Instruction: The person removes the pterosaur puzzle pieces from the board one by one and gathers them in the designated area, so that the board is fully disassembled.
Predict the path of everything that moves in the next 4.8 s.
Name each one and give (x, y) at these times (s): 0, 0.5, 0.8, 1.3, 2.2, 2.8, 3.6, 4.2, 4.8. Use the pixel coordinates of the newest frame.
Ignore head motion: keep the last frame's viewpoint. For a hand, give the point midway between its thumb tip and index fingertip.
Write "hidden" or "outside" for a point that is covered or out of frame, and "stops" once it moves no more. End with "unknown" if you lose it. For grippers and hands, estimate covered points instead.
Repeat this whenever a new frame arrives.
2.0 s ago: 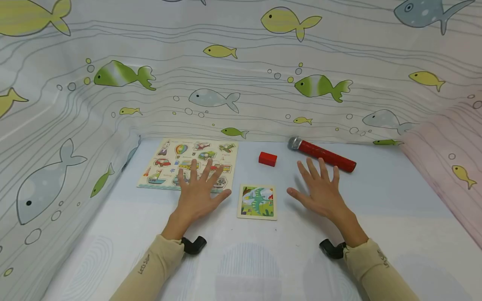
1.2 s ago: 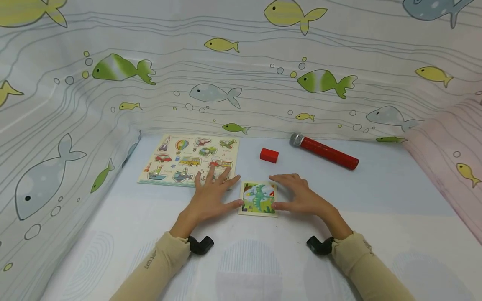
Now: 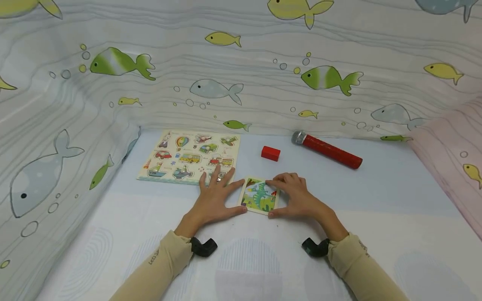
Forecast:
right hand: (263, 199) (264, 197) (265, 194) (262, 188) (258, 190) stops

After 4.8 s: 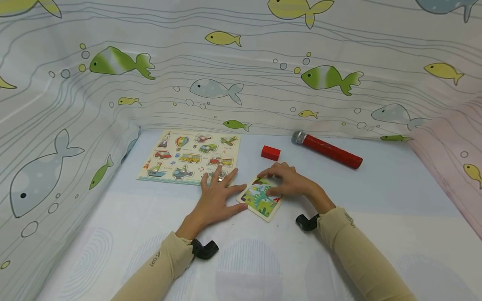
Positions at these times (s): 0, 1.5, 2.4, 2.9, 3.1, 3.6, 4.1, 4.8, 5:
brown and green jigsaw piece: (259, 182) (256, 186) (256, 183) (271, 175) (285, 171) (292, 170) (291, 170) (292, 164) (292, 163)
left hand: (242, 196) (248, 204) stops
right hand: (258, 187) (254, 185) (250, 183) (268, 172) (281, 168) (292, 166) (290, 172) (292, 165) (292, 163)

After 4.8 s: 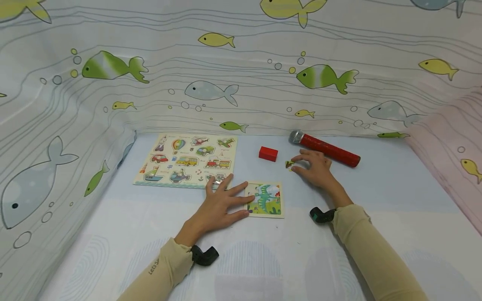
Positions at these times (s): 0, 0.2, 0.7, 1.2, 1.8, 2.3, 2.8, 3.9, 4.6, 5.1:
right hand: (290, 165) (290, 163) (290, 162) (293, 157) (266, 181) (256, 191) (256, 192) (257, 192) stops

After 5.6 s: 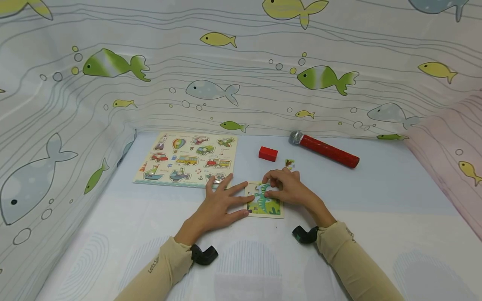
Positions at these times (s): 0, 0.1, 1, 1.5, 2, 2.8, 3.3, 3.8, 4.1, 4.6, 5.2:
teal and pale blue jigsaw piece: (263, 189) (263, 189) (265, 189) (269, 181) (297, 168) (307, 167) stops
right hand: (260, 190) (260, 190) (261, 189) (268, 181) (296, 166) (308, 163) stops

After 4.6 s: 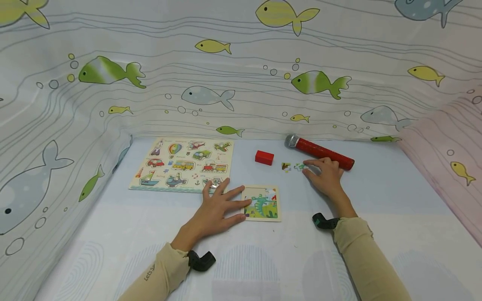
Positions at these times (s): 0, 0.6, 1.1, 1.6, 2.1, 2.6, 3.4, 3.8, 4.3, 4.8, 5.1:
right hand: (302, 167) (303, 167) (303, 166) (286, 172) (269, 192) (264, 199) (264, 199) (263, 200) (263, 193) stops

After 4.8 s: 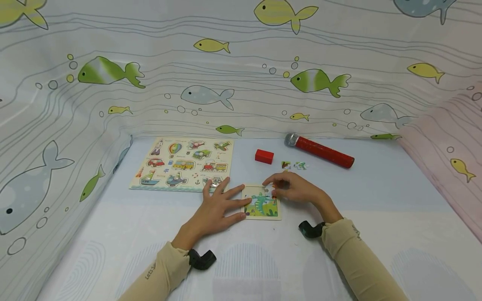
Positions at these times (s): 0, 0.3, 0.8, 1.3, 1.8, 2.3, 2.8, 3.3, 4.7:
pale blue jigsaw piece with red spot: (269, 189) (269, 189) (271, 186) (290, 176) (306, 171) (312, 167) (317, 166) stops
right hand: (263, 190) (263, 189) (267, 186) (286, 173) (302, 167) (311, 162) stops

